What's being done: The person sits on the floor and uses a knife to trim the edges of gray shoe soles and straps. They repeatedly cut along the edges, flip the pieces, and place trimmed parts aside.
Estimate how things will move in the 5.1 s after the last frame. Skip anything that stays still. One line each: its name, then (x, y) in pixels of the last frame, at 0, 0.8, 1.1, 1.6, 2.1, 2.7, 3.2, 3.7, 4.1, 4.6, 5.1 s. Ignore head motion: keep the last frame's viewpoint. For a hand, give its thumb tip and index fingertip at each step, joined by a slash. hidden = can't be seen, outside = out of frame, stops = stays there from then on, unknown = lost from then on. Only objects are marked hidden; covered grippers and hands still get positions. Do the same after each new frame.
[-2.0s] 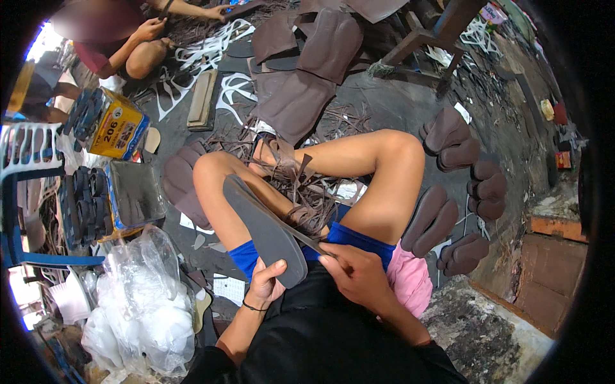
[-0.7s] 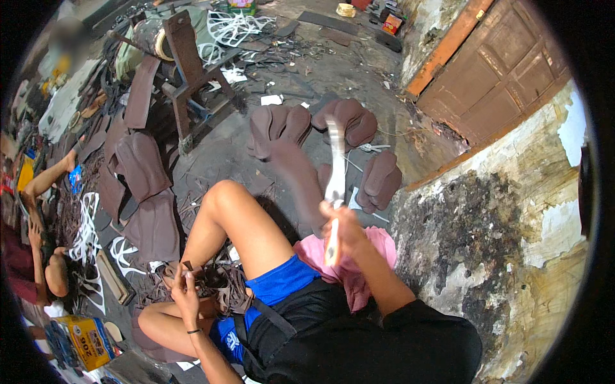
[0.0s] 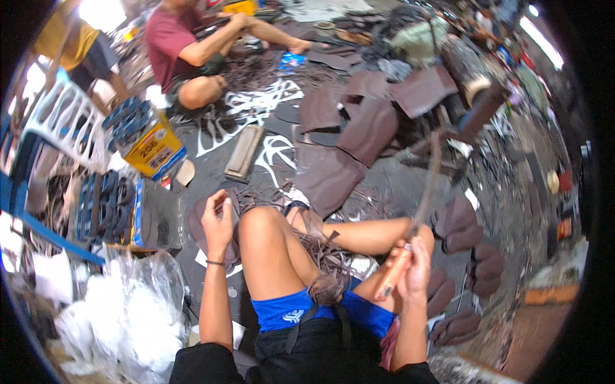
long knife with orange handle: (419, 216) (240, 167) (257, 160) (249, 166) (242, 143) (247, 140) (245, 145) (245, 169) (253, 166) (397, 226) (419, 231)
gray and brown shoe sole: (338, 186) (338, 186) (338, 186) (338, 186) (338, 186) (338, 186) (338, 186) (338, 186) (338, 186) (338, 186) (377, 183)
gray sole with brown backing: (319, 175) (319, 175) (319, 175) (319, 175) (319, 175) (319, 175) (319, 175) (319, 175) (319, 175) (319, 175) (391, 173)
left hand: (231, 202)/(226, 195) (259, 227)/(244, 221) (261, 227)/(245, 221) (261, 228)/(247, 221) (262, 227)/(246, 220) (263, 226)/(248, 219) (262, 229)/(247, 221) (260, 228)/(245, 222) (260, 230)/(244, 223) (260, 181)/(258, 176) (350, 216)/(356, 193)
right hand: (415, 241)/(409, 239) (244, 167)/(249, 174) (268, 165)/(273, 171) (258, 169)/(265, 175) (262, 153)/(253, 142) (260, 151)/(254, 141) (263, 159)/(257, 148) (268, 178)/(259, 167) (276, 179)/(265, 167) (398, 249)/(388, 241) (383, 259)/(388, 253)

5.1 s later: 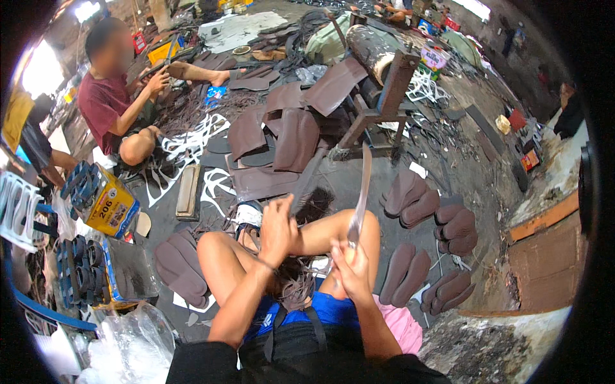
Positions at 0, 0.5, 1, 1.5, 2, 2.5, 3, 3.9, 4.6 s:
long knife with orange handle: (358, 216) (338, 168) (335, 287) (316, 293) (310, 291) (282, 256) (269, 243) hidden (284, 262)
gray and brown shoe sole: (306, 184) (300, 260) (274, 264) (262, 264) (267, 266) (269, 270) (269, 268) (267, 284) (234, 300)
gray sole with brown backing: (316, 171) (341, 260) (304, 246) (291, 242) (295, 244) (300, 250) (299, 250) (290, 234) (292, 204)
left hand: (290, 222)/(288, 199) (291, 284)/(276, 257) (275, 262)/(277, 255) (270, 268)/(265, 257) (272, 276)/(268, 265) (271, 284)/(269, 272) (268, 285)/(267, 275) (281, 319)/(265, 291) (212, 275)/(219, 264)
right hand: (331, 251)/(336, 245) (334, 262)/(328, 243) (340, 324)/(345, 308) (327, 330)/(333, 319) (319, 323)/(327, 316) (297, 299)/(301, 292) (269, 285)/(270, 270) (258, 228)/(258, 225) (288, 332)/(289, 317)

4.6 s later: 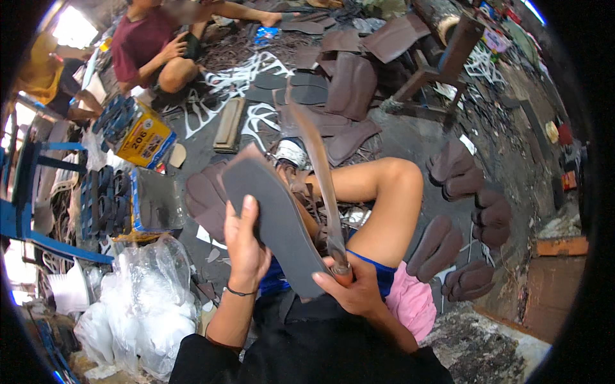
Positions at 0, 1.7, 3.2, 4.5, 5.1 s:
long knife with orange handle: (329, 202) (314, 280) (302, 291) (332, 255) (307, 243)
gray and brown shoe sole: (274, 223) (269, 275) (275, 320) (287, 222) (282, 231)
left hand: (248, 201)/(258, 192) (234, 217)/(242, 206) (300, 317)/(302, 295) (299, 253)/(306, 237) (278, 256)/(294, 253)
right hand: (316, 280)/(320, 264) (345, 305)/(346, 287) (354, 315)/(351, 297) (358, 293)/(362, 279) (334, 274)/(338, 261)

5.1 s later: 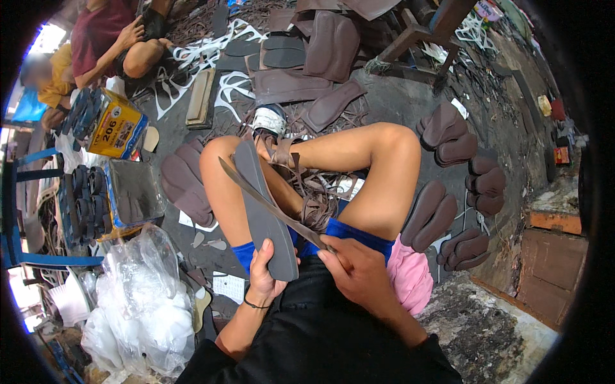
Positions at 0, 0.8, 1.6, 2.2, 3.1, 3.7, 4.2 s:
long knife with orange handle: (293, 224) (316, 141) (294, 244) (280, 236) (339, 199) (329, 234) (289, 222)
gray and brown shoe sole: (264, 211) (293, 236) (246, 280) (280, 293) (268, 159) (268, 189) (266, 209)
left hand: (262, 240)/(280, 235) (301, 279)/(298, 255) (235, 242)/(243, 214) (300, 271)/(299, 244) (278, 145)/(293, 141) (281, 195)/(293, 192) (269, 219)/(284, 219)
right hand: (326, 257)/(329, 241) (300, 184)/(301, 178) (344, 272)/(347, 250) (351, 251)/(344, 220) (356, 246)/(365, 231) (358, 273)/(367, 258) (316, 248)/(321, 234)

